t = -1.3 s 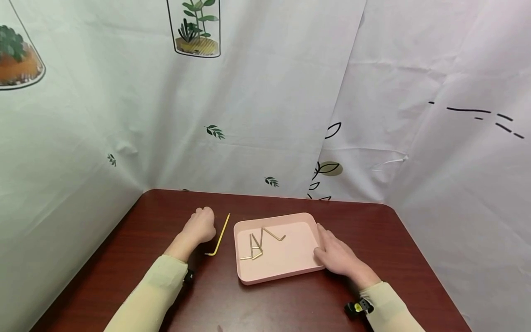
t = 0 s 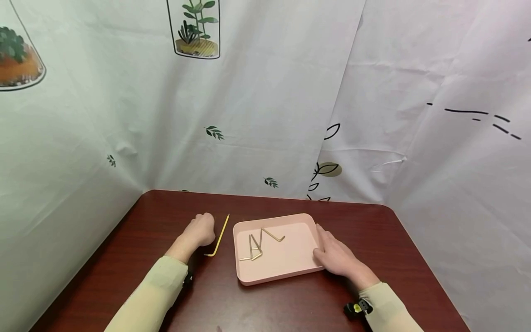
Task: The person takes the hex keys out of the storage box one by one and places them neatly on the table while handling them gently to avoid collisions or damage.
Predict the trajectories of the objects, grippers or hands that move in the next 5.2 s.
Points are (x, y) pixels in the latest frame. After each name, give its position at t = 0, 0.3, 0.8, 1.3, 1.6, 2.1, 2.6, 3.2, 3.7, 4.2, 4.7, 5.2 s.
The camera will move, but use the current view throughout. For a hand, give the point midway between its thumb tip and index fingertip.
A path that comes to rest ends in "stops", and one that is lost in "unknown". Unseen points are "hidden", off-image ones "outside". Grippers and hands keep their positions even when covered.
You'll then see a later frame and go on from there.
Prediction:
left hand: (204, 231) (204, 233) (204, 232) (204, 233) (204, 234) (204, 235) (205, 235) (207, 232) (211, 229) (217, 227) (223, 222) (233, 226)

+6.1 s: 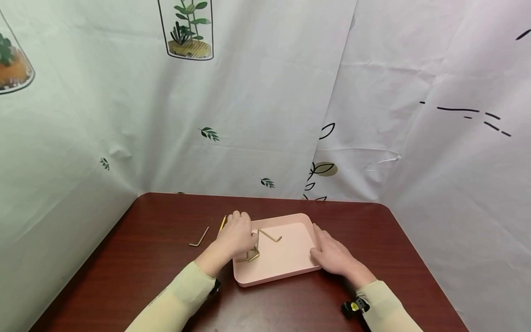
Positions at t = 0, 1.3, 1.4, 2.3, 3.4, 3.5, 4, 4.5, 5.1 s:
left hand: (245, 233) (251, 249) (250, 250) (251, 251) (250, 248) (250, 249) (251, 250) (250, 253) (252, 249)

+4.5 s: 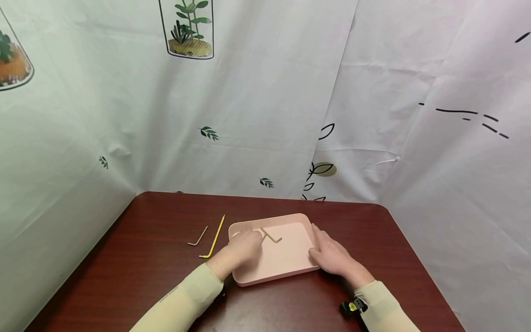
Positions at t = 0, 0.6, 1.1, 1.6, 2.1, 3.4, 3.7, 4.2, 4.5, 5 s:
small brass hex key: hidden hidden hidden hidden hidden (225, 217) (220, 218) (212, 216) (208, 217) (204, 217)
left hand: (248, 252) (251, 249) (251, 246) (248, 241) (242, 235) (214, 227) (210, 227) (203, 225) (199, 226) (196, 225)

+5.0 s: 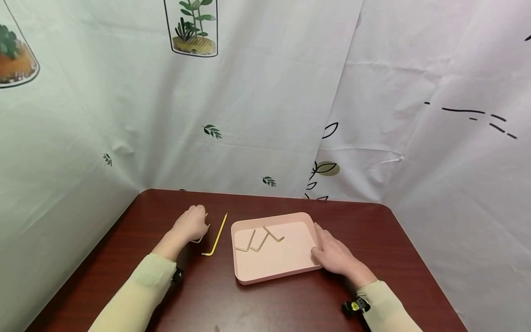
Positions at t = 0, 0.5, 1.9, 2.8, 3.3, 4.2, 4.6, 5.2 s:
left hand: (198, 223) (193, 224) (193, 229) (194, 228) (193, 229) (196, 226) (199, 222) (209, 219)

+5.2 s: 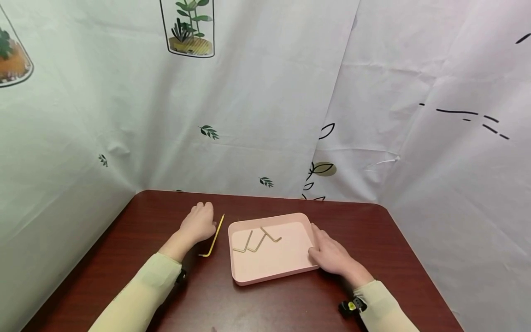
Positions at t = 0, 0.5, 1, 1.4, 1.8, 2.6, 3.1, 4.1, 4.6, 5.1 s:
left hand: (206, 220) (216, 221) (226, 219) (231, 220) (238, 223) (246, 233) (250, 235) (256, 245) (256, 250) (256, 251)

